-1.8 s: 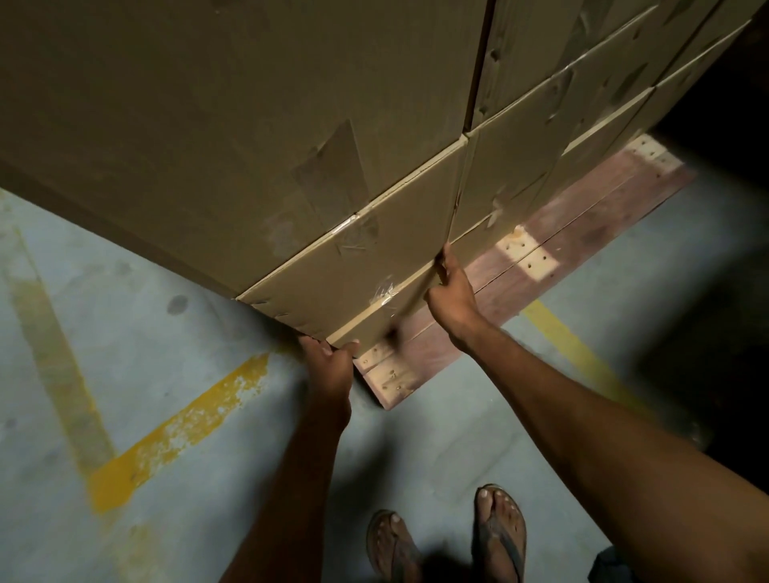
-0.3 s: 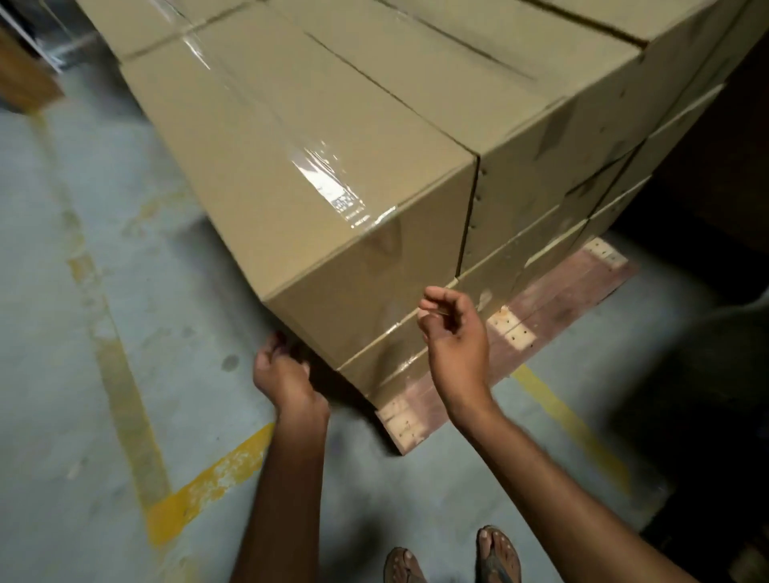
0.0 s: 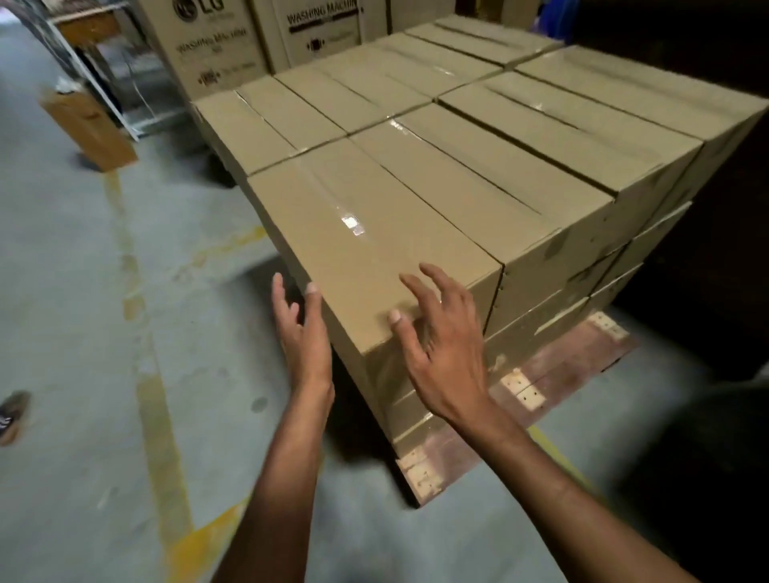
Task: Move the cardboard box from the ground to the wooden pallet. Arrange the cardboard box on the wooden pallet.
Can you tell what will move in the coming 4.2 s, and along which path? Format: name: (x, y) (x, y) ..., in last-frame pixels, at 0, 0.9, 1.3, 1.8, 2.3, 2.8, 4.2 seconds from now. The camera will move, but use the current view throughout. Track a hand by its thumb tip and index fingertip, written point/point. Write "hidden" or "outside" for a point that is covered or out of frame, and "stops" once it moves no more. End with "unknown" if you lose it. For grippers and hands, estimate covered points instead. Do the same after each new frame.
long taped cardboard box: (421, 62) (421, 62) (421, 62) (421, 62) (421, 62) (421, 62) (399, 50)
left hand: (312, 288)/(287, 276) (284, 209)/(298, 200) (252, 131)/(259, 117) (259, 93)/(260, 90) (267, 69)/(267, 77) (304, 53)/(308, 67) (353, 42)/(362, 54)
right hand: (401, 312)/(404, 280) (309, 217)/(322, 215) (262, 137)/(276, 131) (262, 121)/(279, 118) (265, 84)/(295, 78) (298, 77)/(326, 78) (350, 48)/(369, 50)

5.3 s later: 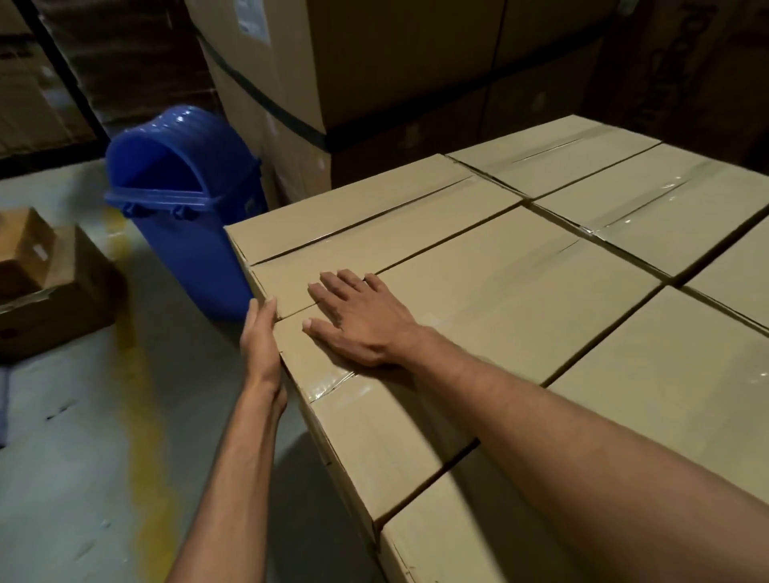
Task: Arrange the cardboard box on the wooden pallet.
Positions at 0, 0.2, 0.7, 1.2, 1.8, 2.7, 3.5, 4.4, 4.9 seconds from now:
left hand: (283, 297)/(281, 293) (270, 298)/(260, 294) (341, 421)/(305, 397) (396, 523)/(372, 482) (417, 536)/(386, 485) outside outside outside outside
right hand: (310, 320)/(314, 281) (328, 313)/(332, 279) (439, 426)/(434, 367) outside/(571, 536) (535, 562)/(518, 440) outside unknown

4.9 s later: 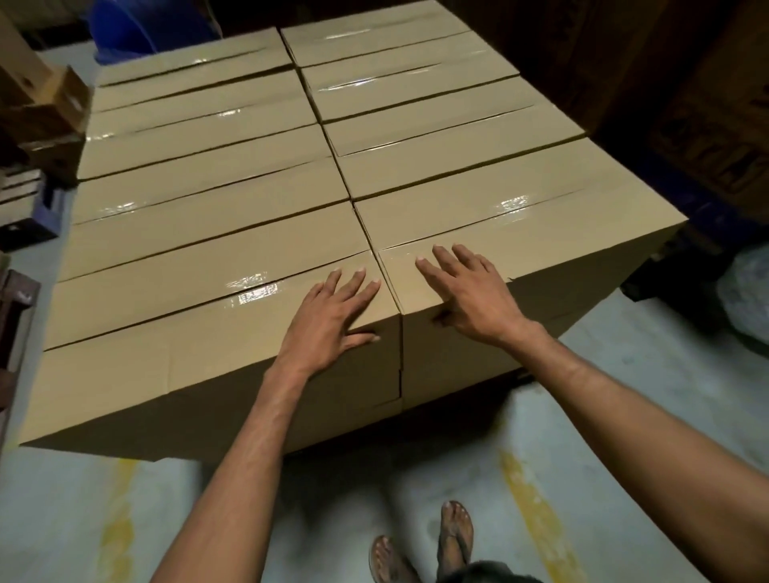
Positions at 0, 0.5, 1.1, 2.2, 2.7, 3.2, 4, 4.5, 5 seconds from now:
left hand: (377, 336)/(375, 276) (373, 271)/(360, 244) (347, 205)/(335, 188) (311, 128)/(295, 123) (318, 163)/(304, 146) (355, 237)/(343, 211) (392, 289)/(367, 259) stops
right hand: (436, 320)/(423, 253) (403, 300)/(405, 245) (371, 192)/(375, 172) (338, 118)/(342, 107) (349, 151)/(354, 135) (391, 251)/(393, 224) (430, 287)/(425, 257) (427, 292)/(424, 260) (427, 286)/(422, 254)

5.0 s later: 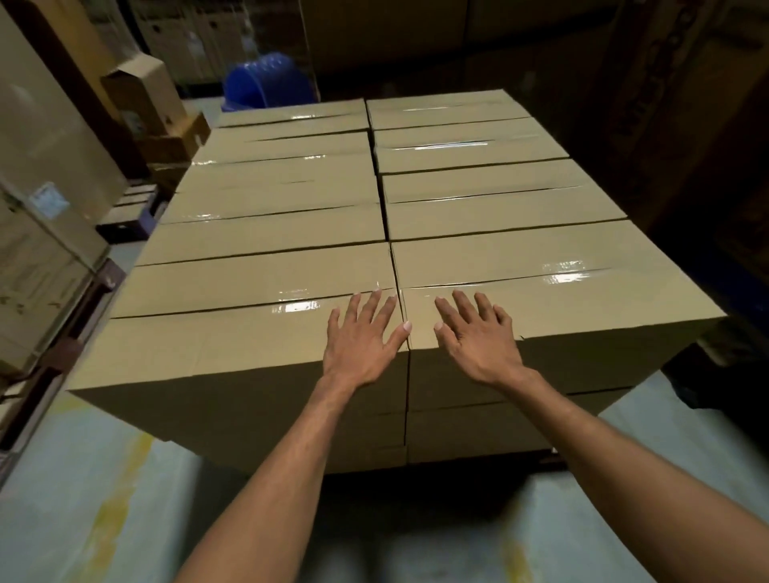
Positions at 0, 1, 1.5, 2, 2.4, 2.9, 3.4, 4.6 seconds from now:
left hand: (408, 323)/(391, 293) (387, 232)/(371, 213) (397, 192)/(386, 180) (445, 162)/(436, 155) (436, 156)/(423, 149) (446, 151)/(429, 144) (437, 147)/(424, 140) (396, 145)/(376, 149)
right hand: (439, 324)/(441, 295) (399, 237)/(403, 215) (423, 188)/(423, 189) (487, 147)/(494, 153) (513, 138)/(542, 140) (517, 140)/(535, 139) (506, 140)/(513, 132) (487, 133)/(500, 132)

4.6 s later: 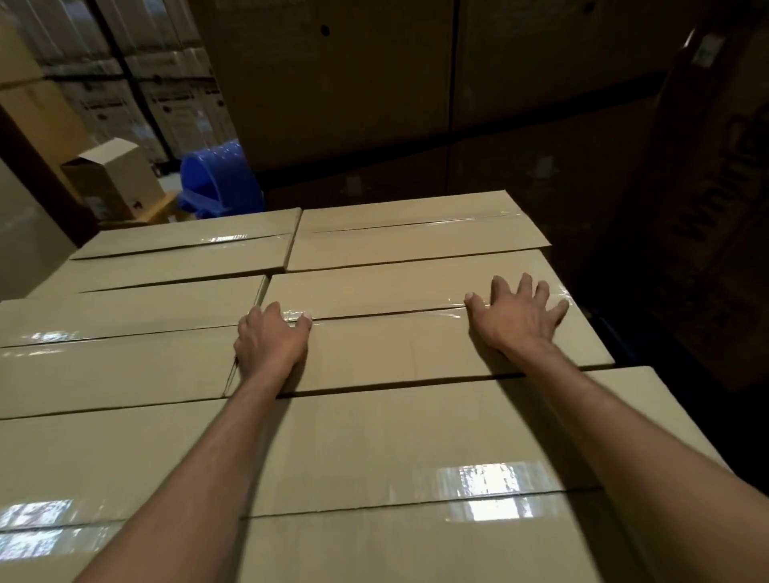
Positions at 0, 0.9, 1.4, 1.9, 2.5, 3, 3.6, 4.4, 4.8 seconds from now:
long taped cardboard box: (415, 315) (436, 318) (435, 324) (436, 313) (436, 311) (435, 315) (435, 315) (443, 315) (443, 315)
left hand: (306, 314)/(278, 316) (308, 342)/(268, 346) (299, 358)/(261, 350) (376, 316)/(367, 308) (340, 273)/(304, 249) (346, 267)/(300, 258) (345, 272)/(314, 267) (327, 486)/(327, 437) outside
right hand: (472, 293)/(498, 283) (575, 333)/(607, 315) (579, 344)/(605, 325) (523, 298)/(537, 293) (499, 268)/(525, 229) (504, 268)/(524, 239) (510, 273)/(534, 251) (400, 570)/(431, 490) outside

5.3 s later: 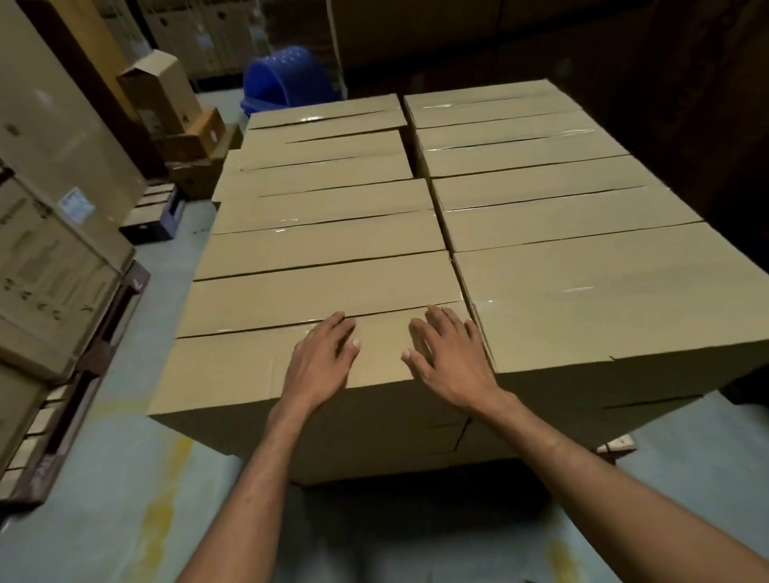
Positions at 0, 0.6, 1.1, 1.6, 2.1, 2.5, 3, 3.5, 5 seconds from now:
long taped cardboard box: (317, 162) (317, 162) (317, 162) (331, 173) (338, 177) (348, 190) (337, 194) (319, 162) (319, 162)
left hand: (351, 335)/(345, 313) (259, 274)/(259, 255) (218, 189)/(196, 185) (234, 187)/(241, 196) (240, 146)/(240, 152) (250, 135)/(254, 141) (253, 142)/(256, 143) (260, 225)/(271, 202) (439, 382)/(433, 335)
right hand: (399, 346)/(409, 319) (292, 264)/(309, 241) (255, 197)/(277, 179) (256, 189)/(290, 175) (256, 161)/(282, 152) (269, 137)/(287, 130) (266, 139)/(287, 138) (276, 231)/(300, 214) (521, 375)/(510, 331)

